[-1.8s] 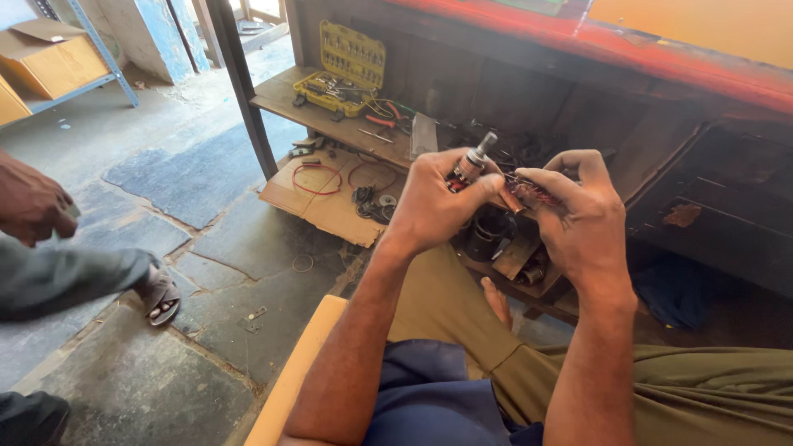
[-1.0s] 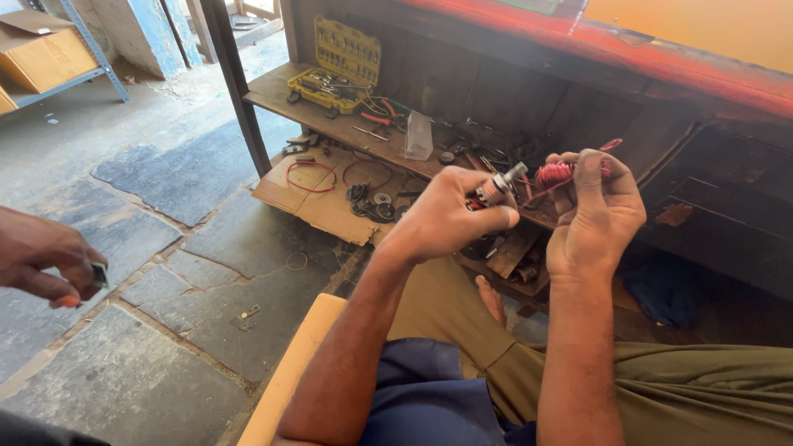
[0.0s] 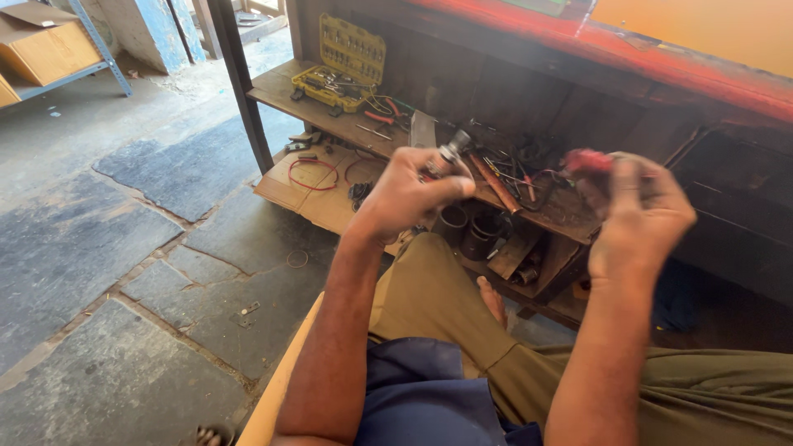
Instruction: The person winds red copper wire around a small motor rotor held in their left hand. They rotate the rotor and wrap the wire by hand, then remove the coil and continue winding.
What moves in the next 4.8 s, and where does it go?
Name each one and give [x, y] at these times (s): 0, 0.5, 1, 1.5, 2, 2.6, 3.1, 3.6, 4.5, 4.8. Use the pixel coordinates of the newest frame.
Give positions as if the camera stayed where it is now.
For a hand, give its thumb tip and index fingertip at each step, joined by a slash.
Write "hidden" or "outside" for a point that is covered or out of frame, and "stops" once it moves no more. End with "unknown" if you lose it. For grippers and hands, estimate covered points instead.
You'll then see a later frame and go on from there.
small motor rotor: [441, 164] [359, 136] [332, 135] [505, 190] [508, 188] [506, 189] [453, 157] [419, 142] [395, 145] [388, 137]
coil of red copper wire: [592, 165] [725, 195] [757, 206] [606, 188] [583, 185] [574, 161] [585, 166] [629, 158] [596, 250] [696, 155]
left hand: [462, 187]/[461, 188] [391, 141]/[392, 139] [358, 126]/[350, 123] [554, 202]/[542, 193] [552, 200]/[555, 181] [541, 193]/[537, 183] [500, 155]/[504, 151] [457, 136]/[466, 141] [431, 133]/[431, 135] [423, 131]/[426, 133]
right hand: [622, 155]/[611, 155] [787, 197]/[765, 189] outside/[773, 199] [652, 158]/[649, 153] [589, 165]/[584, 162] [582, 165]/[598, 143] [618, 162]/[623, 151] [641, 170]/[671, 161] [601, 241]/[598, 235] [707, 163]/[738, 159]

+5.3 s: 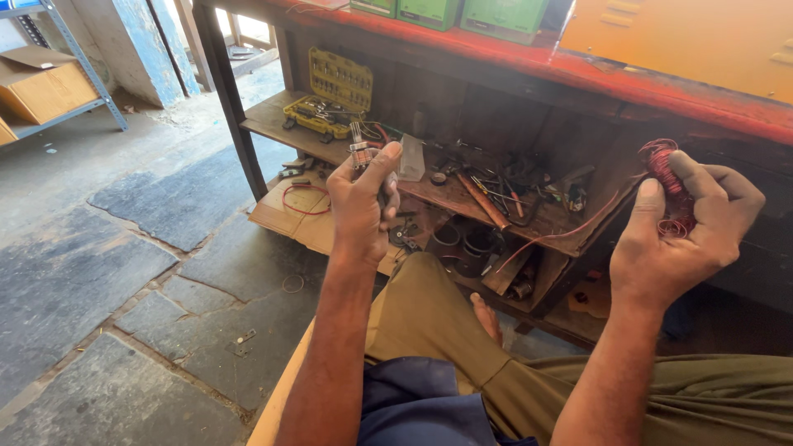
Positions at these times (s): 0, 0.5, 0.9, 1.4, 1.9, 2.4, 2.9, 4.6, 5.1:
small motor rotor: [362, 156] [488, 207] [472, 199] [457, 193] [477, 205] [485, 206] [458, 198] [307, 173] [395, 167]
coil of red copper wire: [668, 181] [594, 179] [573, 180] [564, 212] [573, 203] [571, 176] [563, 175] hidden hidden
left hand: [394, 147]/[391, 162] [539, 214]/[532, 179] [515, 202]/[516, 199] [499, 195]/[504, 193] [516, 212]/[516, 207] [526, 218]/[535, 177] [500, 206]/[515, 164] [313, 144]/[316, 163] [429, 151]/[430, 172]
right hand: [651, 189]/[668, 171] [584, 193]/[613, 181] [590, 193]/[596, 172] [605, 196]/[578, 196] [585, 208]/[573, 184] [615, 177]/[589, 170] [607, 175]/[579, 158] unknown

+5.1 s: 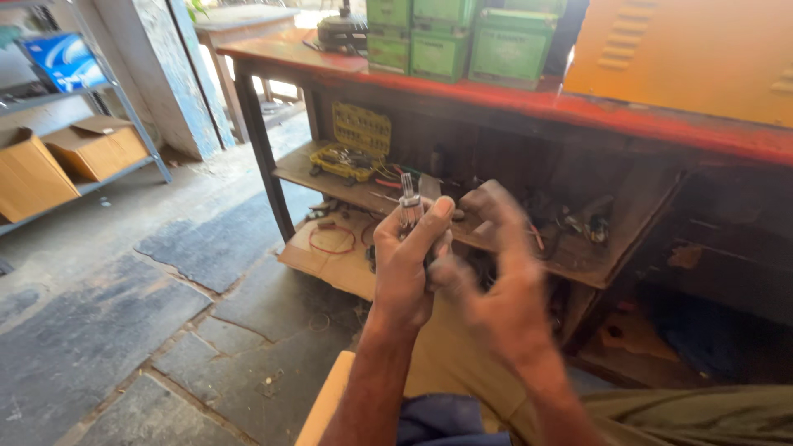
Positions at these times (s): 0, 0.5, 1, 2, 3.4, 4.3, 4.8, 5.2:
small motor rotor: [413, 217] [409, 233] [420, 259] [481, 227] [522, 246] [537, 257] [543, 268] [541, 281]
left hand: [442, 203]/[443, 221] [401, 193]/[423, 217] [389, 216]/[427, 243] [483, 250]/[487, 184] [532, 265]/[536, 230] [540, 303]/[538, 221] [541, 306]/[556, 233] [533, 312]/[558, 260]
right hand: [444, 257]/[489, 188] [464, 260]/[461, 234] [475, 282]/[472, 260] [495, 267]/[509, 245] [558, 272]/[566, 261] [565, 267]/[584, 260] [579, 265]/[590, 257] [579, 268]/[585, 258]

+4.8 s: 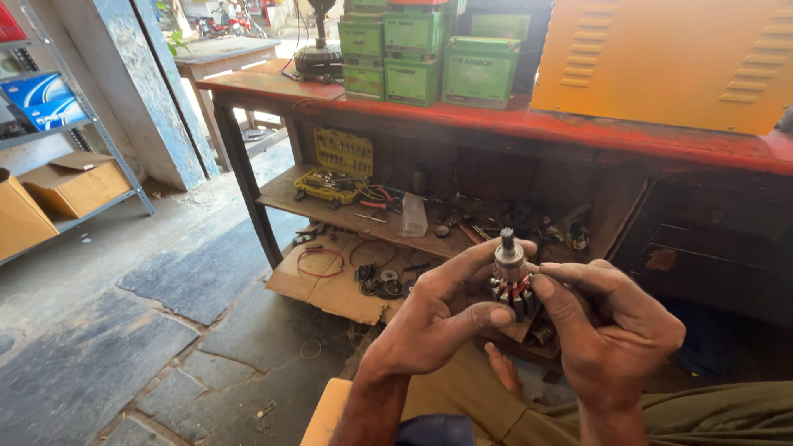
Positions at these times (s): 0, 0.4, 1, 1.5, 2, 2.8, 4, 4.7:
small motor rotor: [511, 279] [509, 292] [478, 278] [462, 255] [459, 249] [463, 242] [492, 262] [501, 270]
left hand: [511, 317]/[520, 244] [503, 324]/[522, 270] [465, 296]/[490, 237] [441, 257]/[464, 215] [438, 254]/[458, 208] [458, 243]/[455, 209] [497, 275]/[494, 243] [506, 309]/[503, 241]
right hand: [544, 272]/[554, 264] [546, 274]/[551, 264] [532, 283]/[531, 268] [509, 293]/[512, 275] [503, 297]/[506, 278] [506, 295]/[500, 287] [514, 279]/[520, 267] [526, 275]/[545, 262]

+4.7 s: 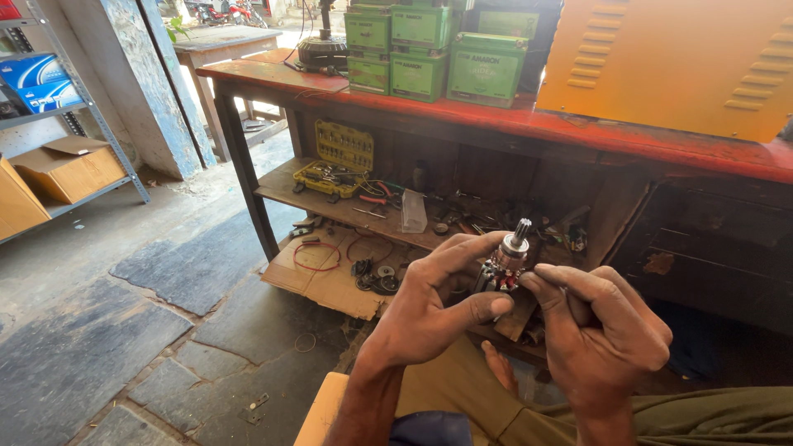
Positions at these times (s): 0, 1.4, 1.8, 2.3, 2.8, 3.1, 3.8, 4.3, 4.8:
small motor rotor: [504, 266] [508, 283] [509, 282] [512, 282] [516, 286] [516, 288] [511, 279] [516, 282] [516, 286]
left hand: [509, 305]/[507, 237] [497, 305]/[513, 244] [508, 313]/[515, 246] [502, 313]/[514, 241] [502, 317]/[520, 247] [499, 317]/[519, 250] [489, 295]/[514, 239] [503, 305]/[520, 241] [511, 318]/[524, 255]
right hand: [530, 272]/[550, 260] [540, 270]/[545, 261] [539, 269]/[552, 262] [542, 270]/[563, 260] [547, 271]/[566, 259] [548, 274]/[557, 264] [550, 279]/[551, 270] stops

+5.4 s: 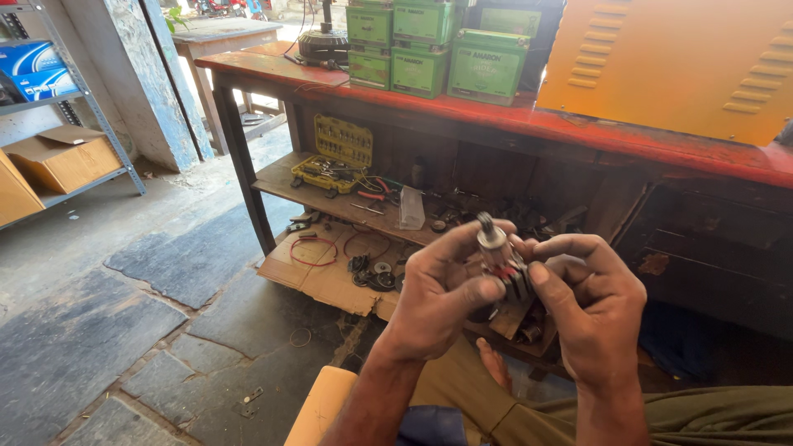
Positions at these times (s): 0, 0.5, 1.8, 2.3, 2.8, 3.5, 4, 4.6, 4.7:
small motor rotor: [502, 263] [473, 241] [478, 254] [491, 255] [495, 272] [511, 279] [510, 286] [493, 272] [487, 259]
left hand: [496, 285]/[506, 228] [453, 236]/[471, 201] [499, 255]/[487, 213] [511, 282]/[494, 211] [524, 341]/[505, 219] [523, 321]/[523, 228] [516, 323]/[521, 244] [491, 301]/[500, 218] [480, 282]/[490, 204]
right hand: [535, 265]/[537, 251] [512, 275]/[510, 259] [515, 286]/[512, 275] [522, 277]/[532, 267] [530, 280]/[550, 276] [543, 279]/[562, 272] [548, 275]/[554, 274] [540, 278]/[540, 266] [532, 276]/[535, 263]

